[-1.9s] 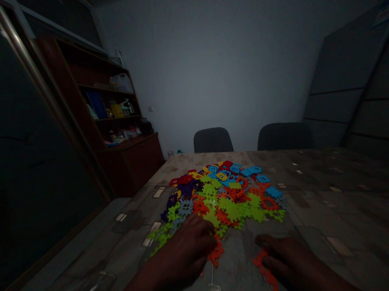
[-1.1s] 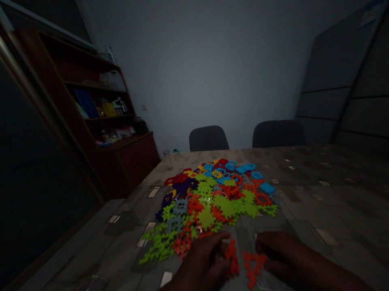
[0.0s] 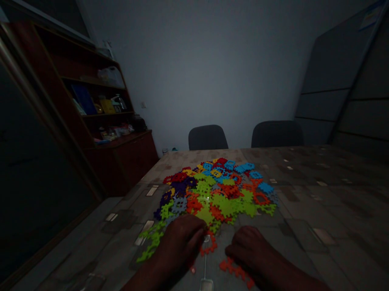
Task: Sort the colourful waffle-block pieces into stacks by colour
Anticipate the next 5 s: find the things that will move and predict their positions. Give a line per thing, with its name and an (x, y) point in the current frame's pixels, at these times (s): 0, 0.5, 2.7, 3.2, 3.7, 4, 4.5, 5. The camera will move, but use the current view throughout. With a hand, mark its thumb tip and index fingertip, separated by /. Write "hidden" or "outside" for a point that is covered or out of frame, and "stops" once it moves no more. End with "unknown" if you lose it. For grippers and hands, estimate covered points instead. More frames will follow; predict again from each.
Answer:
orange triangular waffle piece: (235, 270) (236, 271) hidden (272, 255) (272, 255) (273, 252) stops
orange triangular waffle piece: (193, 266) (193, 266) (193, 266) (189, 261) (193, 269) (205, 273) (233, 274) (233, 277)
left hand: (201, 228)/(205, 237) (196, 230)/(202, 236) (197, 225)/(201, 233) (175, 258)/(186, 255) (180, 263)/(195, 263) (197, 262)/(206, 270) (218, 262)/(227, 266) (202, 238)/(205, 245)
right hand: (237, 259)/(229, 261) (241, 263)/(236, 273) unknown

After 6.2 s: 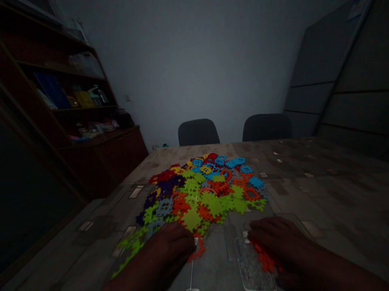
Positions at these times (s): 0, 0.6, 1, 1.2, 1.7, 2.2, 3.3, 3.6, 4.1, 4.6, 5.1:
orange square piece with round hole: (196, 247) (196, 247) (196, 246) (207, 264) (204, 265) (202, 257) (205, 260) stops
lime green solid square piece: (192, 219) (192, 219) (192, 219) (192, 219) (192, 219) (192, 219) (206, 233) stops
left hand: (191, 248)/(194, 258) (179, 233)/(187, 231) (192, 258)/(193, 268) (205, 279)/(210, 286) (188, 269)/(191, 268) (195, 257)/(190, 250) (191, 233)/(196, 214) (190, 224)/(192, 220) (219, 278)/(208, 290) (207, 262)/(213, 268) outside

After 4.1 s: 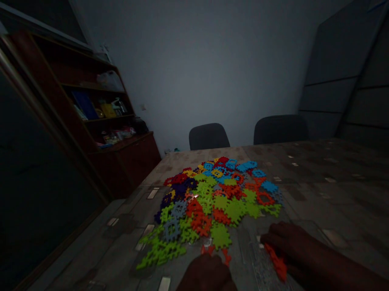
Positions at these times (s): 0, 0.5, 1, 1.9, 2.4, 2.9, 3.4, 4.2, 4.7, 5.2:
orange square window piece: hidden hidden hidden outside (244, 290) (246, 284) stops
orange square window piece: (202, 224) (202, 224) (202, 224) (202, 224) (202, 224) (202, 224) (200, 219) (197, 213) (203, 224) (201, 229)
left hand: (233, 280)/outside (222, 260)/(228, 267) outside outside/(250, 282) outside/(248, 269) outside/(246, 282) (213, 233)/(216, 228) (198, 220)/(199, 217) (204, 239)/(210, 216) (198, 236)/(209, 221)
right hand: (280, 259)/(264, 254) (282, 259)/(265, 254) (284, 260)/(270, 258) (297, 289)/(259, 243) (291, 282)/(256, 242) (293, 276)/(256, 236) (292, 274)/(256, 244) (295, 264)/(260, 240) (292, 264)/(262, 244) (294, 265)/(262, 243)

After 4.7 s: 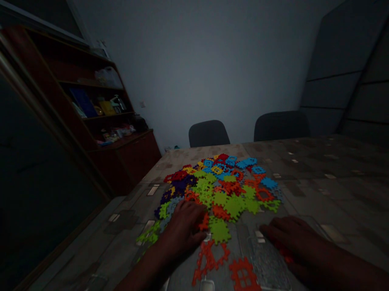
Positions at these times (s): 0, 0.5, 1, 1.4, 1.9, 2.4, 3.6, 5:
orange square window piece: (202, 220) (200, 225) (224, 249) (247, 280) (246, 281) (247, 277) stops
orange triangular waffle piece: hidden hidden (192, 200) (192, 200) (192, 200) (192, 200) (197, 206) (208, 219)
left hand: (203, 234)/(209, 212) (197, 231)/(208, 217) (227, 270)/(231, 226) outside/(251, 248) outside/(247, 249) (223, 246)/(225, 230) (197, 213)/(197, 201) (206, 223)/(209, 218)
right hand: (290, 258)/(261, 238) (291, 259)/(260, 238) (292, 260)/(261, 239) (289, 258)/(260, 239) (291, 259)/(260, 237) (296, 267)/(259, 233) (294, 262)/(263, 228) (296, 268)/(259, 230)

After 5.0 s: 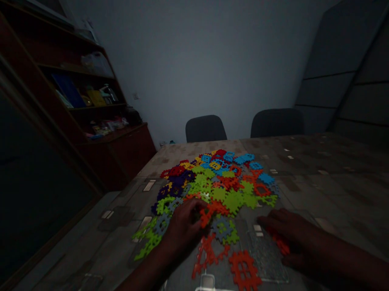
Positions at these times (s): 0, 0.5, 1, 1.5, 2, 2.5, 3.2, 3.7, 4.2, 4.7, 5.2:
orange triangular waffle piece: (207, 214) (223, 238) (259, 232) (283, 235) (281, 238) (276, 231) (282, 236) (279, 236) (278, 241) stops
grey square waffle piece: (222, 228) (222, 228) (222, 228) (222, 228) (222, 228) (222, 228) (222, 228) (222, 228) (222, 228) (219, 223) (215, 217)
left hand: (205, 218)/(208, 213) (219, 232)/(225, 241) (251, 223)/(254, 231) (255, 231)/(263, 230) (243, 269)/(245, 239) (242, 263)/(247, 246) (240, 262)/(247, 246) (242, 264)/(248, 247) (201, 213)/(206, 201) (216, 247)/(232, 236) (211, 233)/(213, 237)
right hand: (290, 258)/(256, 224) (298, 254)/(265, 214) unknown

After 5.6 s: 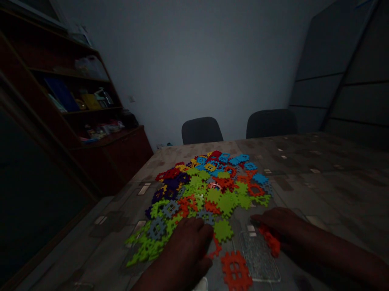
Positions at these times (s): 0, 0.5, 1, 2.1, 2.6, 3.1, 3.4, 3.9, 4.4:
orange square window piece: hidden hidden hidden (219, 201) (232, 255) (211, 240) (200, 233) (201, 232) (224, 254)
left hand: (202, 262)/(210, 248) (204, 227)/(209, 227) (210, 207)/(215, 205) (215, 213)/(215, 196) (227, 286)/(227, 251) unknown
right hand: (268, 237)/(252, 227) (270, 238)/(253, 227) (271, 239)/(253, 230) (273, 243)/(251, 227) (279, 247)/(252, 227) (278, 247)/(253, 227) (273, 244)/(253, 227) (270, 245)/(253, 229) (275, 246)/(251, 226)

